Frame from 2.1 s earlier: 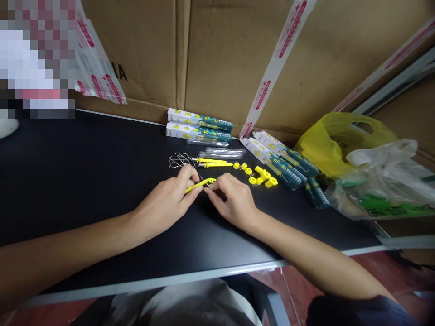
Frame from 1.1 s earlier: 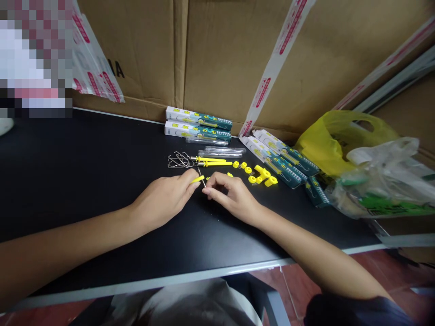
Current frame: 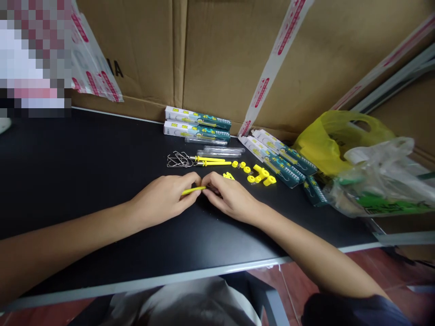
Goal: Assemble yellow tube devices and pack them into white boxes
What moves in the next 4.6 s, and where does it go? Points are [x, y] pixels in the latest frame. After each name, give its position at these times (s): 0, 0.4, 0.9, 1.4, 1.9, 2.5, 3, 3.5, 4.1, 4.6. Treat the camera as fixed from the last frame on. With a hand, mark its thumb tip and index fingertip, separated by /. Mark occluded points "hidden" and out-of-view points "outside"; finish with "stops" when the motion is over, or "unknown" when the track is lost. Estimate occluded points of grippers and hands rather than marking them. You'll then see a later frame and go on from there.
yellow rod with spring and wire hook: [190, 191] [186, 174] [192, 160] [186, 157] [185, 168] [188, 187] [194, 172] [198, 174] [166, 169] [188, 187]
flat yellow connector with stem: [230, 176] [230, 176] [230, 176] [230, 176] [230, 176] [230, 176] [231, 176] [229, 164] [225, 165] [218, 170]
left hand: [198, 191]/[195, 193] [185, 150]/[185, 151] [193, 155]/[191, 151] [184, 147]/[185, 138] [189, 153]/[192, 144] [198, 175]/[201, 166] [198, 177]/[198, 171] [199, 172]/[203, 179] [172, 146]/[184, 157] [204, 184]/[199, 189]
right hand: [205, 193]/[204, 192] [209, 180]/[212, 180] [206, 178]/[212, 180] [202, 192]/[205, 189] [194, 207]/[201, 197] [235, 166]/[234, 170] [232, 178]/[235, 178] [229, 165]/[232, 167] [225, 164]/[223, 173] [221, 165]/[216, 176]

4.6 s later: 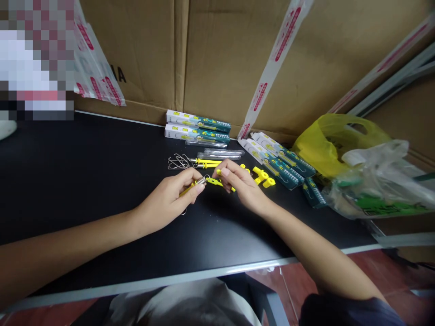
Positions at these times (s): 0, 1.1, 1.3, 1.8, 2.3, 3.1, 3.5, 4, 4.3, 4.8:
flat yellow connector with stem: [218, 172] [211, 181] [211, 183] [209, 179] [211, 190] stops
right hand: [221, 168]/[216, 178] [209, 185]/[213, 187] [207, 187]/[215, 189] [208, 181]/[209, 184] [209, 183]/[211, 182] [209, 185]/[212, 184] [207, 185]/[212, 185] [206, 188]/[211, 187] [208, 184]/[211, 186] [205, 190]/[211, 186]

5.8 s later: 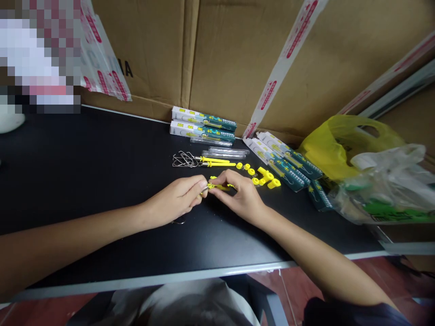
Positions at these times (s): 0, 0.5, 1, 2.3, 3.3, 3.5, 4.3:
yellow rod with spring and wire hook: [203, 190] [191, 202] [182, 203] [185, 204] stops
flat yellow connector with stem: [217, 187] [216, 185] [217, 171] [219, 174] stops
clear plastic tube: [226, 157] [226, 157] [223, 155] [251, 140] [251, 142] [250, 142] [240, 152]
left hand: [209, 182]/[203, 198] [210, 182]/[203, 202] [210, 177]/[208, 190] stops
right hand: [210, 190]/[212, 188] [218, 184]/[218, 188] [225, 171]/[218, 164] [243, 149]/[245, 147] [242, 151]/[246, 149] [242, 151]/[246, 149] [230, 165]/[230, 158]

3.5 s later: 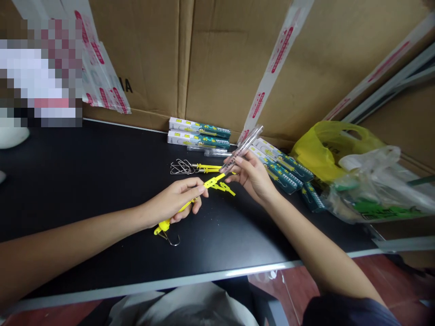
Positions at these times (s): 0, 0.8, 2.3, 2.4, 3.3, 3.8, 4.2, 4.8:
yellow rod with spring and wire hook: [183, 208] [184, 207] [189, 204] [188, 204] [201, 192] [213, 179] [219, 173] [220, 173]
flat yellow connector with stem: [213, 181] [214, 180] [229, 170] [230, 171] [241, 162] [257, 153] [265, 147] [256, 149]
clear plastic tube: [241, 149] [232, 159] [235, 164] [237, 164] [241, 162] [259, 152] [267, 146] [242, 159]
left hand: [208, 186]/[205, 196] [208, 186]/[206, 195] [209, 192]/[206, 172] [209, 192]/[206, 172] [210, 189]/[205, 172] [206, 179]/[204, 176] [205, 189]/[201, 185] [201, 186]/[199, 188]
right hand: [235, 158]/[239, 156] [224, 171]/[224, 164] [221, 178]/[218, 168] [219, 181]/[217, 170] [220, 183]/[217, 171] [232, 171]/[231, 159] [241, 163]/[240, 151] [225, 173]/[224, 163]

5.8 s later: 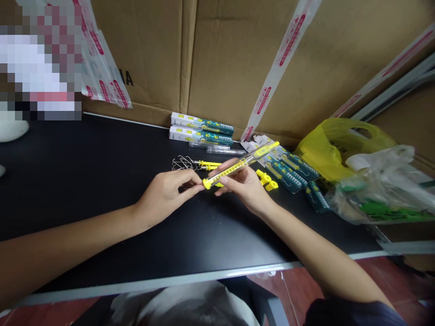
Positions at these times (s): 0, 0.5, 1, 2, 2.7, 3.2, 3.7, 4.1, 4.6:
yellow rod with spring and wire hook: [223, 174] [220, 176] [222, 173] [204, 158] [201, 158] [199, 156] [200, 157] stops
flat yellow connector with stem: [265, 150] [260, 152] [261, 153] [245, 146] [244, 154] [238, 153] [239, 154] [238, 156] [237, 159]
clear plastic tube: [241, 164] [236, 167] [237, 166] [218, 154] [216, 157] [212, 155] [213, 156] stops
small yellow round nut: hidden hidden hidden hidden [246, 161] [253, 154] [253, 155] [251, 156] [248, 159]
left hand: [202, 187]/[201, 189] [201, 189]/[198, 192] [204, 185]/[203, 176] [191, 160]/[194, 166] [186, 157]/[188, 165] [183, 154]/[182, 164] [184, 155]/[184, 164] stops
right hand: [220, 179]/[221, 169] [216, 182]/[217, 173] [218, 179]/[219, 169] [249, 168]/[246, 165] [243, 166]/[246, 165] [252, 157]/[260, 153] [251, 158]/[259, 154] [250, 158]/[257, 154] [246, 163]/[249, 158]

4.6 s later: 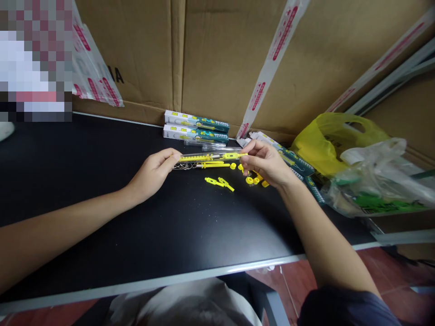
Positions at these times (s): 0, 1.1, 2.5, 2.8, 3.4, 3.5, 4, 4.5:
yellow cylindrical end cap: [257, 170] [257, 170] [251, 148] [250, 149] [247, 153] [246, 153] [243, 150] [241, 152]
right hand: [241, 159]/[244, 154] [251, 148]/[255, 149] [245, 150]/[246, 148] [245, 153]/[244, 149] [241, 156]/[243, 148] [242, 153]/[243, 148] [246, 155]/[250, 148] [244, 149]/[249, 155]

